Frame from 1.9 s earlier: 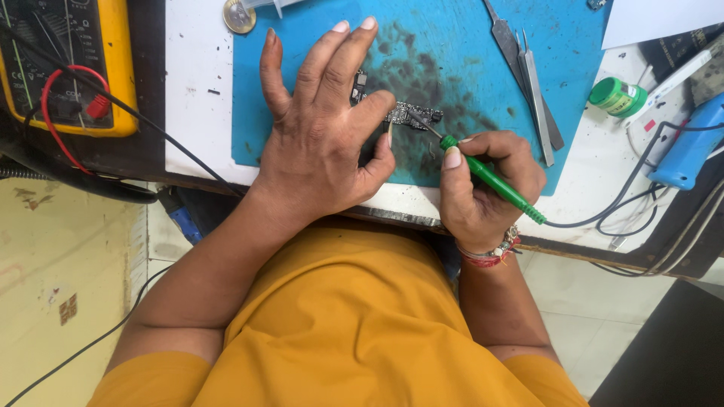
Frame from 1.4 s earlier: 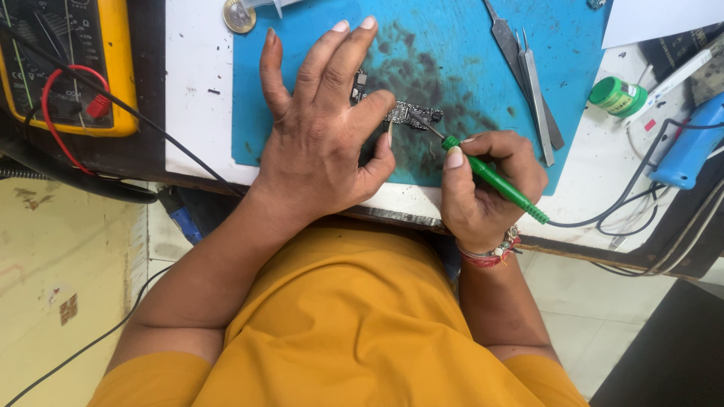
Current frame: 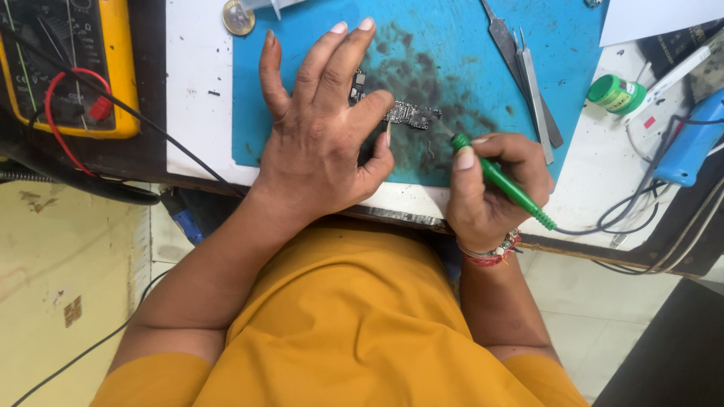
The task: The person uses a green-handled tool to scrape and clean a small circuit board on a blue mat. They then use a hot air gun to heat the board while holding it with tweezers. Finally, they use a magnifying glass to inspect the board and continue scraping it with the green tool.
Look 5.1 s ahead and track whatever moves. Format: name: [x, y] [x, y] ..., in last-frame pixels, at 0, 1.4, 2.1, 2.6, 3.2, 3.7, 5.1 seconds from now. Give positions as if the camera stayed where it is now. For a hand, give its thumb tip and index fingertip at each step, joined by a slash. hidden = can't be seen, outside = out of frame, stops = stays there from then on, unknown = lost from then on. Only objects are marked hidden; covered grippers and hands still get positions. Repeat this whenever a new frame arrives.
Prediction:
green-handled scraping tool: [490, 170] [482, 145] [478, 164] stops
small circuit board: [397, 111] [404, 89] stops
left hand: [378, 133]/[377, 113] [394, 150]/[386, 106] [398, 147]/[385, 99] [398, 143]/[383, 97] stops
right hand: [469, 143]/[480, 141] [472, 147]/[491, 118] [454, 147]/[465, 141] stops

